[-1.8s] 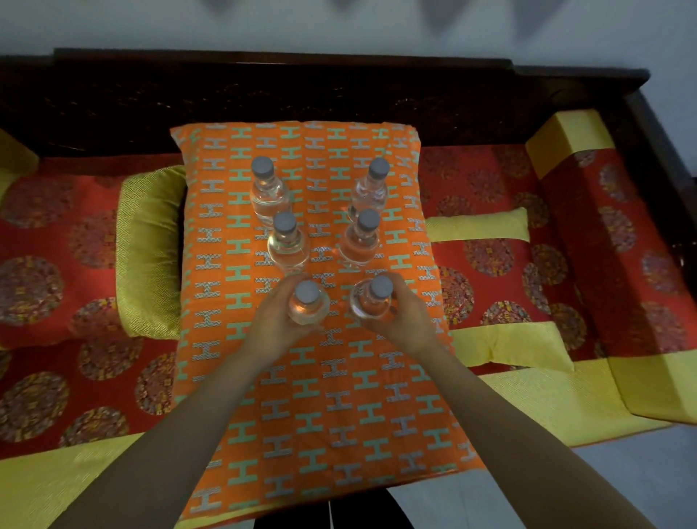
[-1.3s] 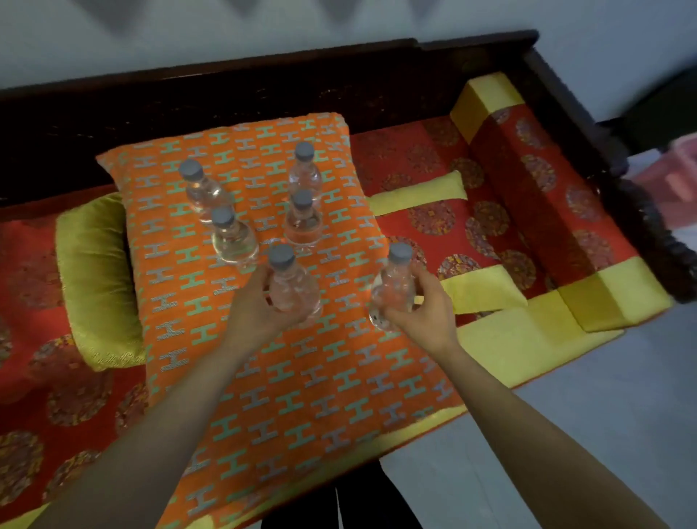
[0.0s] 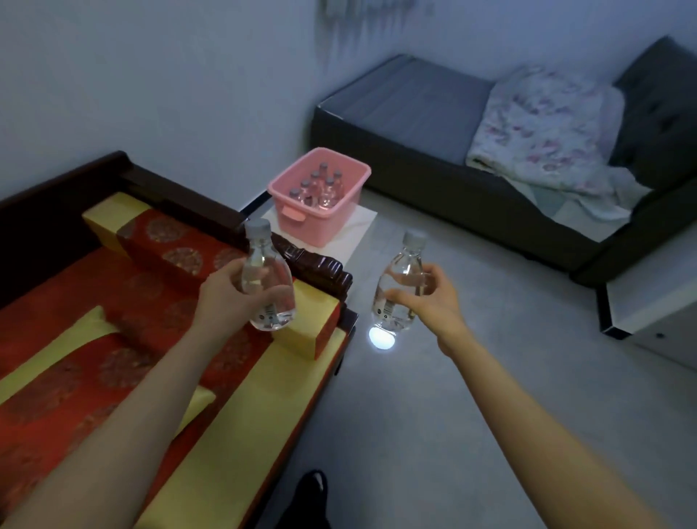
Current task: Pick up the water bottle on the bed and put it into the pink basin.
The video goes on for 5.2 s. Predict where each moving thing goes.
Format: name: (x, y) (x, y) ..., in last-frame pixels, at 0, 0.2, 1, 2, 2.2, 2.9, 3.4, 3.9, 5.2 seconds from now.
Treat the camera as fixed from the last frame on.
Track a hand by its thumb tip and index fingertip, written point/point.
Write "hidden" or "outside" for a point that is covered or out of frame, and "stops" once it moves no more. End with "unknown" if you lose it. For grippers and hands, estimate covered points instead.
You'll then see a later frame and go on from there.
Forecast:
clear water bottle with gray cap: (267, 280) (319, 225) (386, 101) (344, 124) (343, 130) (335, 167) (334, 172) (335, 162) (365, 129)
clear water bottle with gray cap: (400, 286) (417, 241) (455, 100) (371, 116) (366, 126) (355, 155) (356, 164) (357, 156) (383, 125)
left hand: (288, 293)/(268, 274) (329, 247)/(312, 229) (377, 137)/(352, 132) (348, 158)/(328, 147) (346, 163)/(329, 149) (341, 192)/(325, 183) (341, 194)/(325, 186) (338, 183)/(331, 176) (301, 75)/(286, 73)
right hand: (384, 291)/(406, 269) (400, 255)/(421, 237) (436, 131)/(443, 123) (369, 148)/(364, 139) (365, 158)/(354, 146) (362, 175)/(346, 174) (361, 179)/(351, 179) (361, 170)/(361, 171) (333, 76)/(325, 66)

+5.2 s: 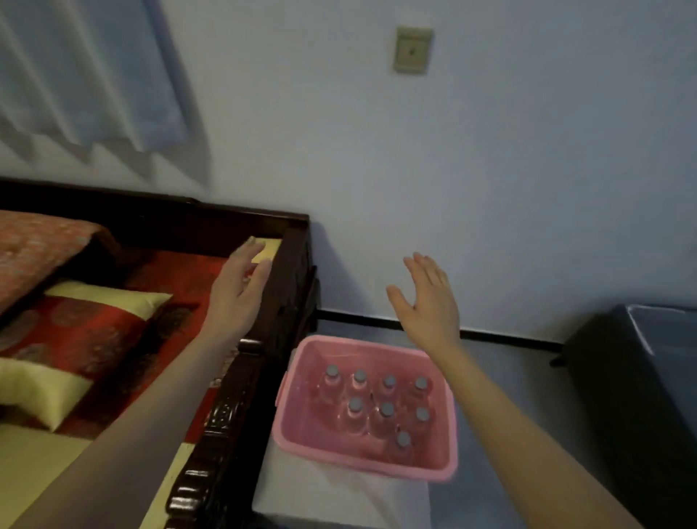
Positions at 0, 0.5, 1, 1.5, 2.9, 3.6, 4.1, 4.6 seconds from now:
left hand: (265, 259)/(263, 241) outside unknown
right hand: (392, 285)/(407, 258) (81, 314)/(101, 221) outside outside outside outside outside outside

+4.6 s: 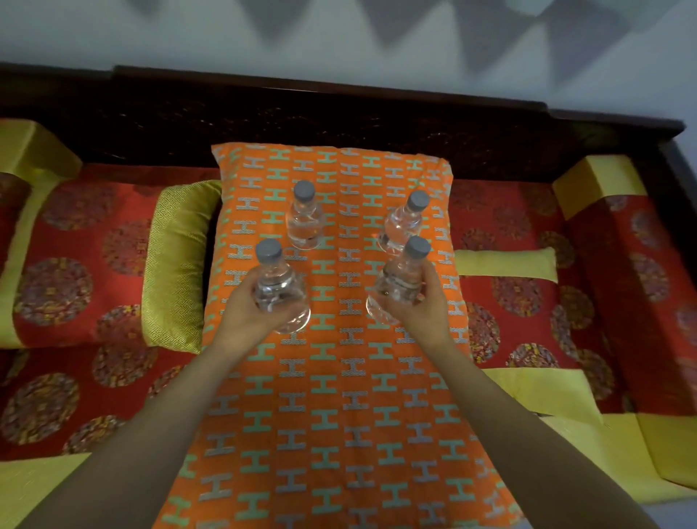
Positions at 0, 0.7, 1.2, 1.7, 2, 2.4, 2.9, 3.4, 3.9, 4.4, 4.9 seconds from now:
clear water bottle with gray cap: (281, 288) (290, 322) (544, 410) outside outside outside outside outside outside outside outside
clear water bottle with gray cap: (399, 282) (470, 347) outside outside outside outside outside outside outside outside outside
left hand: (303, 310)/(286, 273) (316, 393)/(295, 338) outside/(653, 476) outside outside outside outside outside outside outside outside
right hand: (376, 295)/(397, 264) (450, 393)/(490, 350) outside outside outside outside outside outside outside outside outside

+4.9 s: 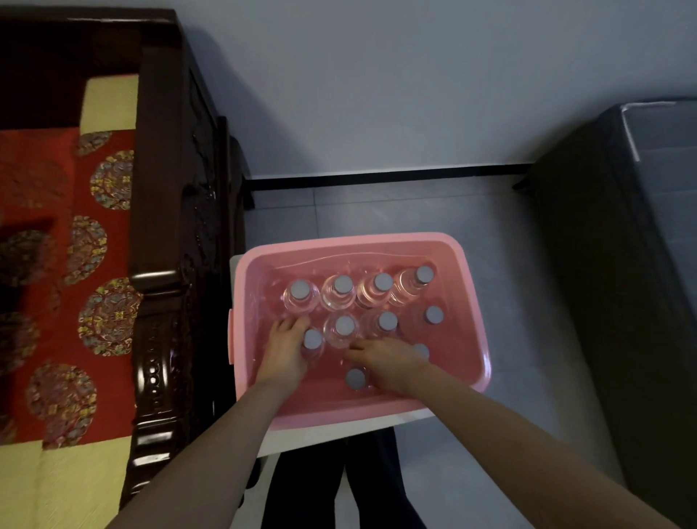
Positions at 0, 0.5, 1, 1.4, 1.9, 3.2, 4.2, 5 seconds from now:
clear water bottle with gray cap: (356, 377) (366, 370) (366, 367) (371, 381) (371, 381) hidden hidden hidden
left hand: (311, 360)/(308, 339) (300, 349)/(307, 327) (294, 341)/(305, 317) (324, 325)/(316, 305) (269, 128)/(250, 80) unknown
right hand: (373, 369)/(344, 354) (375, 380)/(356, 359) (377, 371)/(362, 359) (395, 341)/(388, 336) (434, 207)/(464, 120) unknown

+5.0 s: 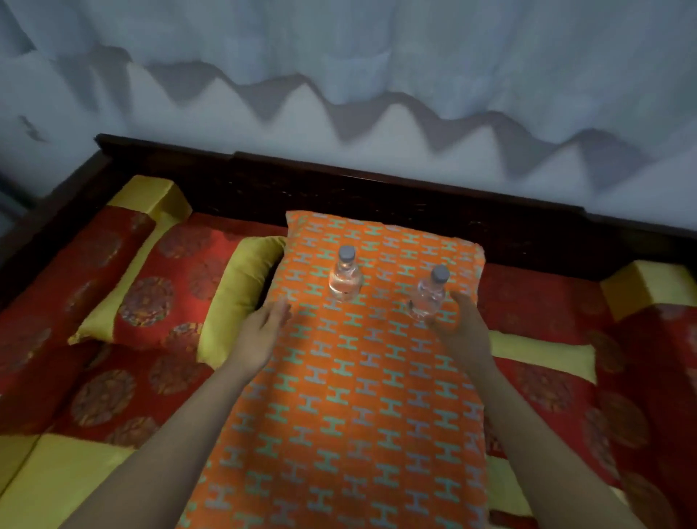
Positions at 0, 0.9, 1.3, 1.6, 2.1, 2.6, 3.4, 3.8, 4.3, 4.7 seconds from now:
clear water bottle with gray cap: (345, 275) (356, 274) (343, 276) (337, 269) (358, 251) (479, 323) outside outside outside outside
clear water bottle with gray cap: (429, 293) (438, 297) (433, 306) (439, 299) (509, 315) outside hidden hidden outside outside
left hand: (282, 296)/(292, 306) (371, 284)/(360, 259) (359, 278)/(349, 261) (352, 277)/(339, 252) (374, 260)/(363, 238) (509, 362)/(503, 316) outside outside outside outside
right hand: (424, 315)/(449, 289) (419, 288)/(440, 273) (417, 294)/(439, 287) (424, 289)/(449, 279) (488, 309)/(528, 293) outside unknown

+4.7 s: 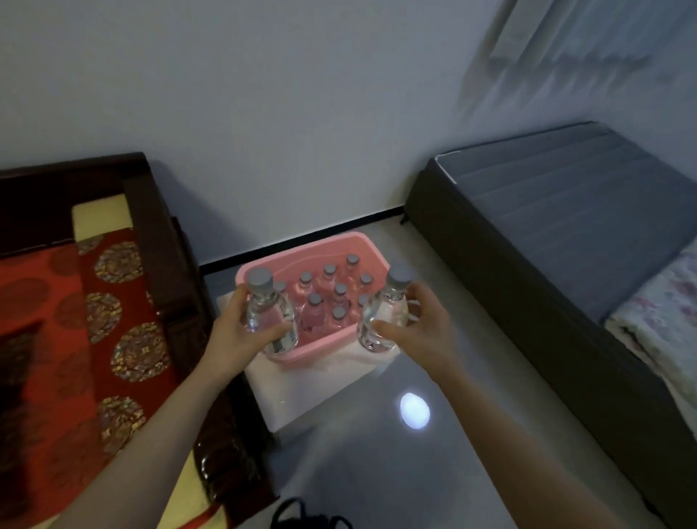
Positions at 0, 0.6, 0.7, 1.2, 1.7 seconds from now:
clear water bottle with gray cap: (270, 315) (278, 294) (279, 297) (282, 308) (285, 319)
clear water bottle with gray cap: (384, 312) (321, 293) (314, 299) (316, 314) (314, 320)
left hand: (289, 326)/(270, 284) (297, 304)/(278, 278) (300, 307)/(278, 281) (291, 312)/(286, 298) (289, 325)/(289, 312)
right hand: (371, 323)/(391, 288) (319, 306)/(318, 281) (316, 310)/(314, 289) (315, 316)/(313, 308) (321, 321)/(318, 320)

